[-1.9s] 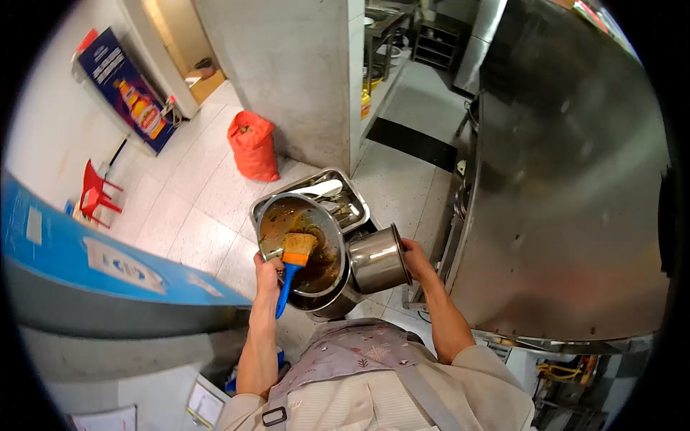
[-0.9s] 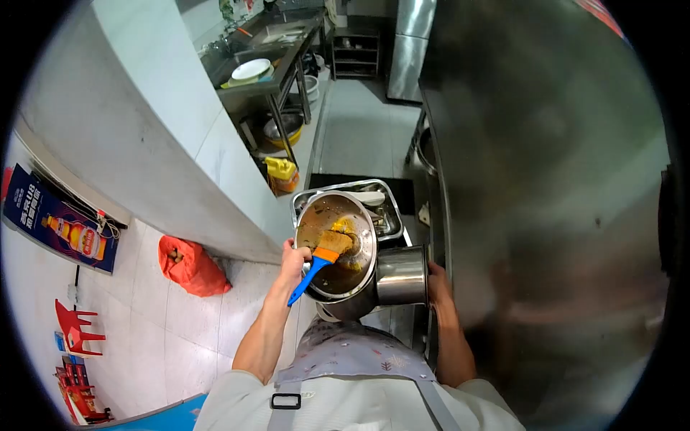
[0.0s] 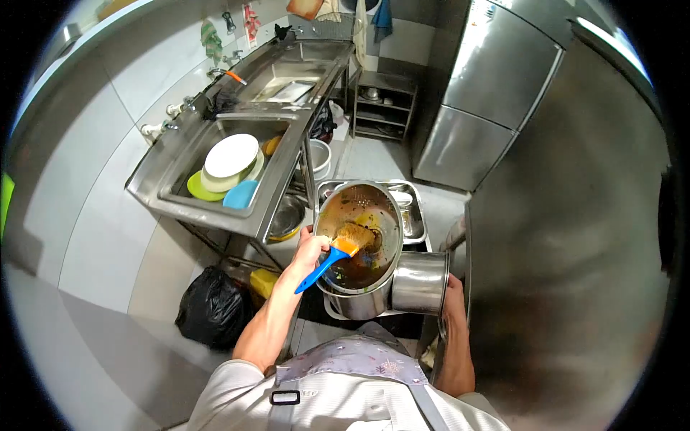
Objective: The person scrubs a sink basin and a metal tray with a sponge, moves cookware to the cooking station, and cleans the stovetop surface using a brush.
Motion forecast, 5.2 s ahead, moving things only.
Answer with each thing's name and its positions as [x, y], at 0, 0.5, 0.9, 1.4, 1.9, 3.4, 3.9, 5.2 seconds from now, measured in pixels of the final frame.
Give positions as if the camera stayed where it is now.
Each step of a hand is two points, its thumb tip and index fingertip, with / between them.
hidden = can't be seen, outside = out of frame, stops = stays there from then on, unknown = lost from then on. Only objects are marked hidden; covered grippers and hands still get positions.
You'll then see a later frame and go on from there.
steel mixing bowl: [358, 236] [335, 114] [306, 75] [278, 79] [270, 85] [269, 68] [270, 85] [268, 80]
blue-handled basting brush: [337, 253] [319, 133] [294, 90] [272, 91] [264, 94] [280, 70] [280, 85] [271, 79]
small steel pot: [419, 283] [390, 126] [348, 83] [313, 77] [297, 79] [297, 88] [294, 76] [277, 67]
large steel pot: [358, 300] [348, 101] [309, 62] [284, 58] [274, 55] [278, 45] stops
steel tray of utensils: [397, 211] [367, 97] [331, 66] [302, 69] [295, 74] stops
flat metal tray: [375, 305] [368, 158] [326, 107] [296, 103] [281, 100] hidden hidden [289, 92]
left hand: [326, 244]/[321, 228] [315, 114]/[311, 111] [290, 76]/[290, 77] [269, 85]/[270, 86] [264, 83]/[264, 83] [262, 76]/[256, 66] [259, 90]/[249, 83] [262, 79]/[249, 82]
right hand: [434, 281]/[431, 273] [404, 129]/[400, 127] [359, 86]/[356, 85] [326, 79]/[325, 80] [310, 81]/[311, 83] [297, 84]/[295, 84] [300, 69]/[301, 72] [301, 69]/[300, 72]

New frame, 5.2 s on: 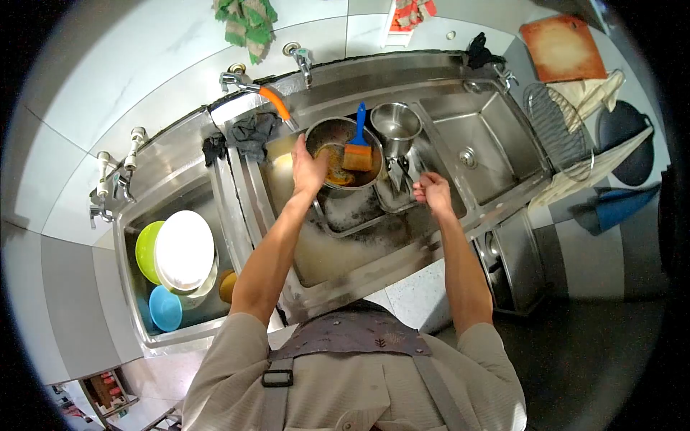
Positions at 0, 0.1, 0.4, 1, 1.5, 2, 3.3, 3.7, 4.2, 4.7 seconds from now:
left hand: [324, 152]/[301, 134] [316, 164]/[298, 147] [286, 204]/[281, 191] [245, 375]/[251, 354] [268, 425]/outside outside outside [111, 428]/[116, 430] [107, 429]/[109, 429] [102, 425]/[104, 425]
right hand: [423, 176]/[420, 175] [420, 181]/[417, 180] [396, 184]/[392, 179] [285, 199]/[276, 195] [242, 370]/[238, 369] [233, 392]/[230, 389] [125, 406]/[127, 406] [108, 387]/[109, 385] [96, 393]/[97, 392] [92, 398]/[94, 398]

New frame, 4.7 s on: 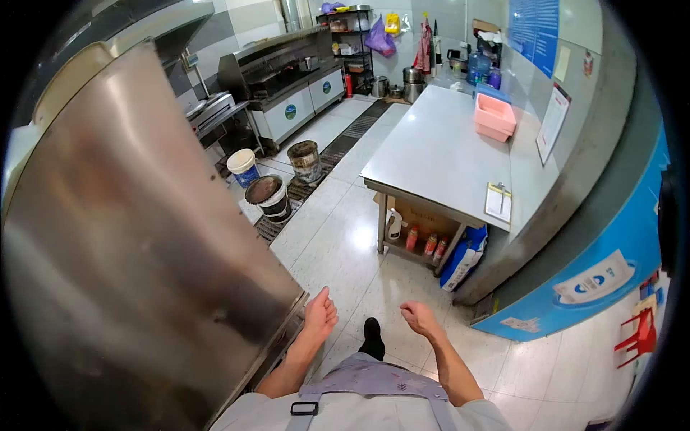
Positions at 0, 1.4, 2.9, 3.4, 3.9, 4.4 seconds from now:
left hand: [326, 288]/[319, 308] [316, 203]/[325, 214] [196, 158]/[200, 159] [186, 158]/[187, 161] [168, 146]/[167, 149] [172, 128]/[171, 130]
right hand: [404, 311]/[402, 308] [372, 187]/[370, 190] [227, 149]/[227, 151] [222, 153]/[222, 155] [202, 148]/[203, 148] [200, 116]/[202, 119]

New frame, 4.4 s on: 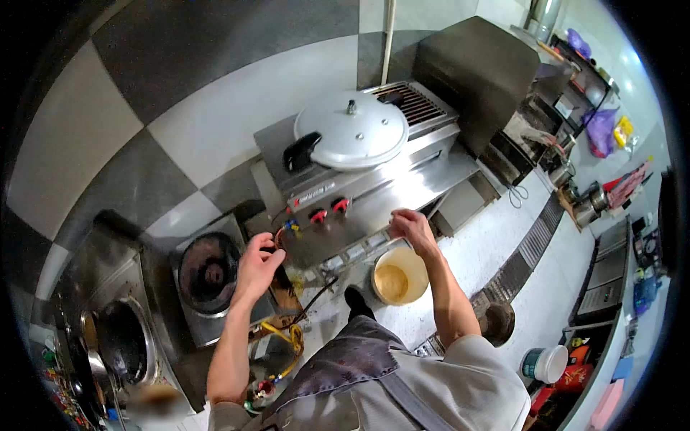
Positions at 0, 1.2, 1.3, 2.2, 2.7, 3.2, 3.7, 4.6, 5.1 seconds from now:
pressure cooker lid: [350, 129] [306, 107] [279, 114] [213, 274] [222, 276] [220, 240] [223, 273] [239, 253] [240, 262]
left hand: [282, 252]/[268, 236] [267, 169]/[251, 152] [253, 188]/[228, 171] [257, 358]/[220, 363] [222, 377]/[231, 367] [205, 316]/[201, 321] [207, 306]/[198, 311] [230, 287]/[216, 291] [227, 291]/[221, 302]
right hand: [395, 216]/[392, 215] [346, 110]/[338, 108] [329, 113]/[317, 109] [251, 243]/[238, 249] [259, 227]/[244, 228] [274, 204]/[265, 219] [399, 168]/[390, 170] [398, 187]/[397, 191] [390, 177]/[386, 178]

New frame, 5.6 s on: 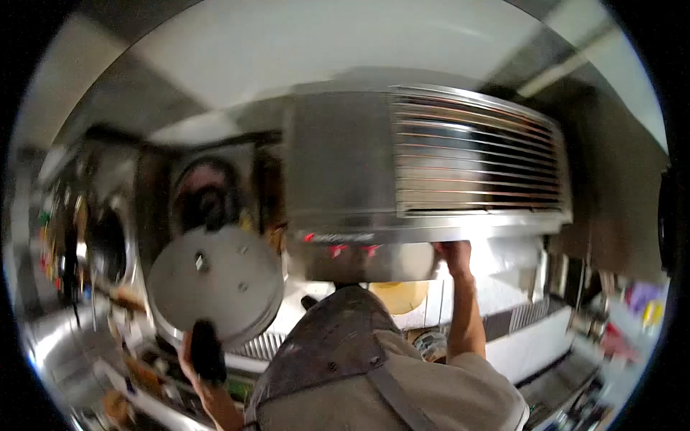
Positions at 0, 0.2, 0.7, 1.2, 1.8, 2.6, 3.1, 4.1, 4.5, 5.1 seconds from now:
pressure cooker lid: [216, 286] [217, 291] [219, 338] [237, 413] outside outside [135, 399] [109, 374] stops
left hand: [185, 334]/[195, 324] [186, 342]/[191, 335] [216, 383]/[220, 380] outside outside outside [137, 414]/[138, 410] [110, 383]/[109, 379] [118, 382]/[119, 380] [109, 375]/[111, 376]
right hand: [456, 226]/[446, 229] [445, 244]/[438, 251] [345, 310]/[345, 303] [260, 347]/[258, 338] [212, 367]/[212, 360] [177, 373]/[177, 367] [129, 356]/[131, 351] [104, 345]/[104, 340] [102, 341]/[103, 336] [106, 334]/[106, 331]

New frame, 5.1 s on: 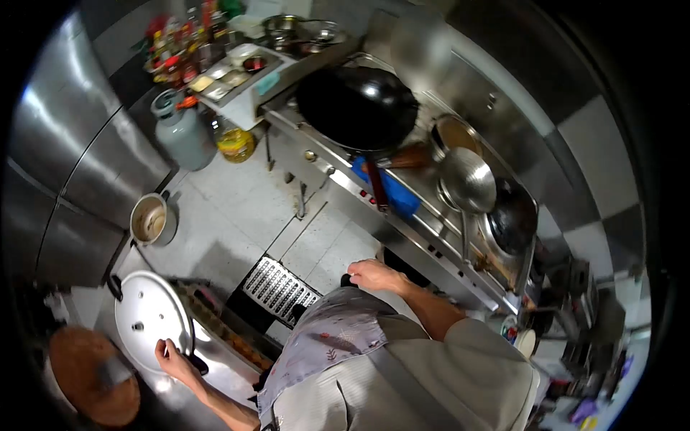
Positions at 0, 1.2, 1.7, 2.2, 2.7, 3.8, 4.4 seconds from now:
black wok with long handle: [356, 108] [342, 114] [344, 115] [342, 113] [337, 117] stops
perforated steel skimmer: [467, 180] [460, 125] [360, 108] [362, 106] [356, 107] stops
steel ring stand: hidden [461, 186] [461, 186] [461, 186] [458, 188] [387, 114] [363, 91]
left hand: [167, 340]/[163, 340] [386, 179]/[381, 177] [380, 178]/[377, 177] [357, 175]/[357, 173] [345, 170]/[344, 169] [347, 167]/[344, 165] [344, 171]/[339, 165]
right hand: [354, 280]/[351, 274] [466, 186]/[467, 184] [378, 149]/[381, 156] [389, 166]/[386, 173] [460, 207]/[456, 211] [417, 120]/[414, 118] [409, 121]/[417, 120]

